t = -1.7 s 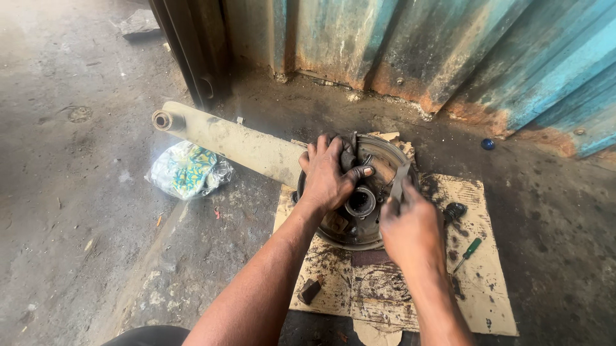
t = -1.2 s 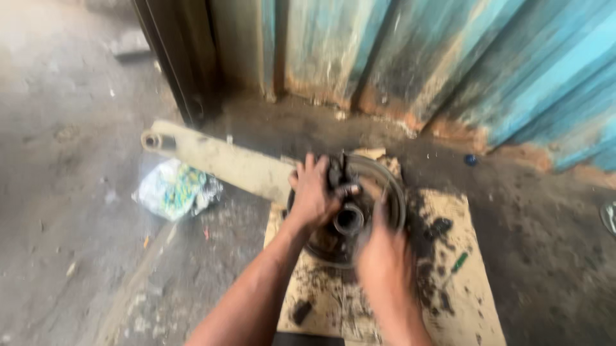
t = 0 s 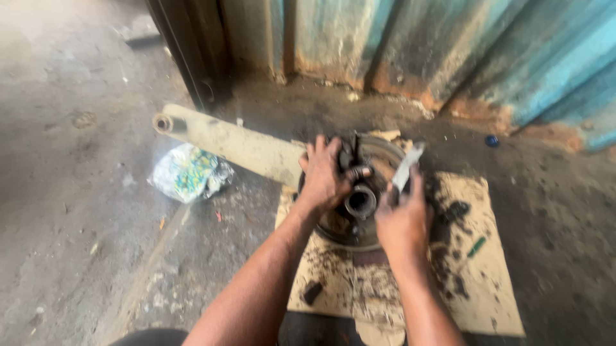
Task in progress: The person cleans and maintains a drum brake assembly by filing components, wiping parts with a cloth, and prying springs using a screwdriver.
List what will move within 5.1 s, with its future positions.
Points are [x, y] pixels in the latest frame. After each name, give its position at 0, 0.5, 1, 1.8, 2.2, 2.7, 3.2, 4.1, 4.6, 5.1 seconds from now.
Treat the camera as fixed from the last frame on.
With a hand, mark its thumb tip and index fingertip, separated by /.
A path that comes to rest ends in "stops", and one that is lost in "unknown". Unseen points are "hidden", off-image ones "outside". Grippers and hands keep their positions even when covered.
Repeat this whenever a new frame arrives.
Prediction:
flat metal file blade: [404, 173] [396, 192] [399, 206] [483, 156] [427, 167] [492, 140] [478, 146] [463, 146] [448, 94] [427, 129]
right hand: [392, 194]/[417, 172] [379, 213]/[404, 188] [384, 230]/[412, 201] [470, 148]/[471, 145] [417, 165]/[418, 165] [455, 144]/[454, 142] [441, 147]/[439, 146] [450, 146]/[448, 146] [473, 78]/[442, 78] [471, 99]/[437, 107]

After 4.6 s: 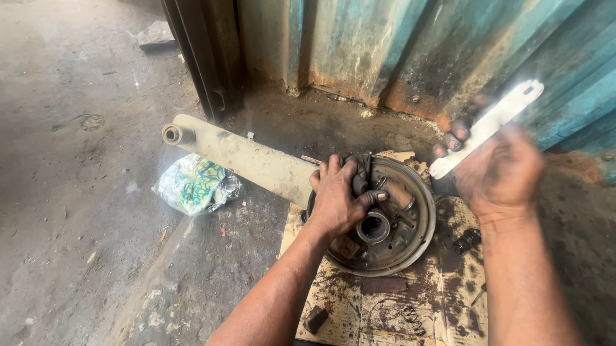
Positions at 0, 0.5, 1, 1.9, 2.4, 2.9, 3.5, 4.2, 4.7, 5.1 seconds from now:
flat metal file blade: [486, 129] [455, 162] hidden hidden hidden hidden hidden [401, 298] [401, 302] [478, 229]
dark greasy cloth: [358, 174] [351, 176] [354, 172] [367, 182] [362, 178] [363, 189] [366, 187] [364, 176] stops
left hand: [388, 199]/[363, 176] [374, 197]/[352, 171] [379, 196]/[352, 165] [394, 205]/[367, 175] [388, 204]/[363, 174] [390, 203]/[365, 169] [391, 200]/[363, 165] [387, 202]/[365, 177] stops
right hand: [515, 113]/[478, 110] [506, 132]/[467, 138] [539, 125]/[488, 147] [535, 130]/[487, 147] [516, 127]/[478, 136] [528, 126]/[488, 139] [541, 127]/[493, 146] [457, 292]/[461, 292] [434, 309]/[425, 284] [474, 262]/[474, 258]

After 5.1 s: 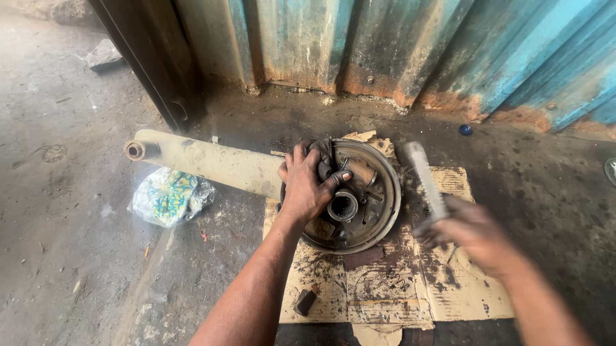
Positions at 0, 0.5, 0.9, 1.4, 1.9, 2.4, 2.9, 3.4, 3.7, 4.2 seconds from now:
flat metal file blade: [427, 187] [382, 193] [376, 195] [377, 188] [363, 188] [397, 222] [427, 307] stops
dark greasy cloth: [324, 159] [325, 157] [324, 158] [323, 163] [326, 162] [321, 159] [399, 193] [405, 149] [379, 172] [370, 169]
left hand: [351, 178]/[326, 159] [351, 178]/[326, 158] [351, 177]/[327, 157] [347, 183]/[326, 156] [329, 189]/[323, 154] [321, 184]/[320, 157] [363, 179]/[365, 162] [317, 141]/[343, 134] [316, 174]/[305, 141] [302, 179]/[299, 145]
right hand: [432, 219]/[432, 216] [378, 218]/[395, 188] [368, 224]/[394, 193] [357, 223]/[389, 189] [359, 216]/[379, 177] [419, 253]/[407, 217] [403, 160]/[420, 128] [381, 158]/[381, 150] [360, 180]/[367, 164] [355, 183]/[366, 160]

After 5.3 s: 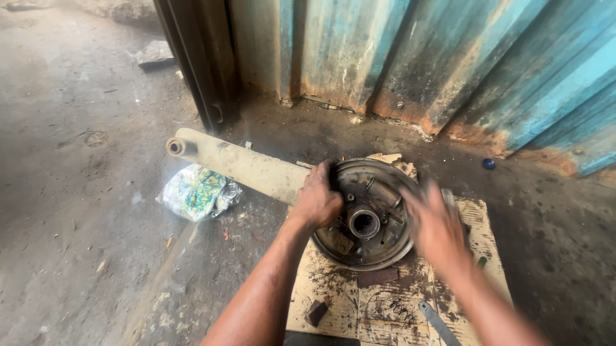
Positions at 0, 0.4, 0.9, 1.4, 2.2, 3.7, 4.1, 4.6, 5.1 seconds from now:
dark greasy cloth: [424, 197] [392, 174] [415, 205] [322, 169] [380, 203] [304, 197] [307, 203] [308, 210] [306, 202]
green-handled screwdriver: [480, 264] [477, 265] [475, 265] [473, 265] [452, 215] hidden hidden hidden hidden
left hand: [334, 195]/[329, 158] [337, 191]/[334, 161] [425, 201]/[441, 177] [328, 158]/[315, 131] [383, 211]/[405, 193] [380, 222]/[336, 151] [379, 224]/[339, 156] [383, 226]/[338, 153] [392, 227]/[342, 155]
right hand: [411, 208]/[401, 188] [409, 181]/[381, 168] [457, 210]/[434, 184] [465, 258]/[494, 276] [462, 215]/[470, 210] [382, 174]/[391, 174] [376, 170]/[388, 173] [396, 184]/[396, 184] [384, 183]/[375, 167]

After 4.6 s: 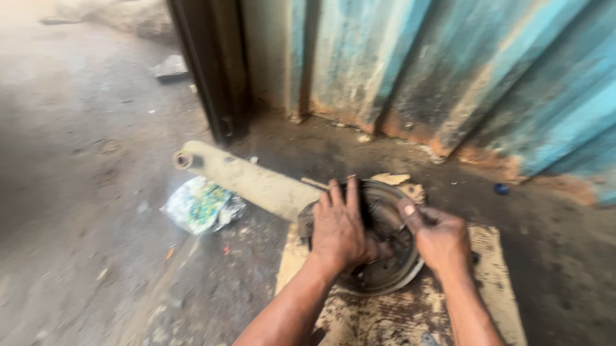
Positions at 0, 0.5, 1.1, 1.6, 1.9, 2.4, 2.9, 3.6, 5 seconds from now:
dark greasy cloth: [308, 224] [306, 216] [309, 218] [305, 215] [306, 218] [303, 215] [303, 215] [304, 215] [298, 215]
right hand: [398, 201]/[399, 200] [387, 199]/[378, 182] [406, 219]/[403, 202] [400, 206]/[381, 184] [399, 213]/[380, 190] [408, 227]/[391, 199] [403, 233]/[386, 208] [414, 232]/[393, 204] [384, 232]/[384, 196]

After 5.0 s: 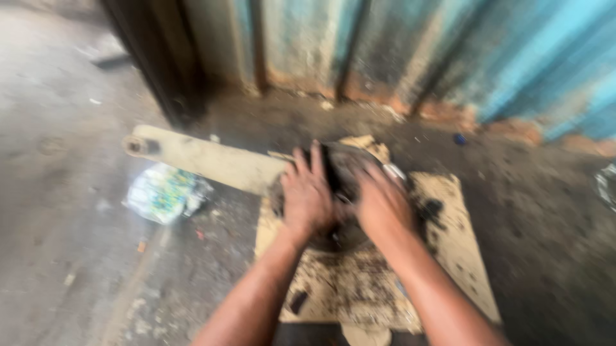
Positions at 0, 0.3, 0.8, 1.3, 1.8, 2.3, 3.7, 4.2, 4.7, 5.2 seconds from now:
left hand: [364, 217]/[315, 146] [355, 209]/[313, 144] [360, 214]/[314, 140] [368, 218]/[318, 146] [350, 201]/[312, 143] [331, 186]/[313, 141] [336, 199]/[314, 139] [335, 193]/[316, 139] [333, 196]/[319, 140] [351, 207]/[315, 141]
right hand: [364, 203]/[362, 168] [371, 211]/[358, 175] [396, 178]/[394, 171] [355, 177]/[364, 171] [361, 200]/[366, 183] [331, 182]/[356, 158] [327, 213]/[359, 168] [324, 229]/[364, 170] [319, 204]/[359, 154] [353, 192]/[370, 148]

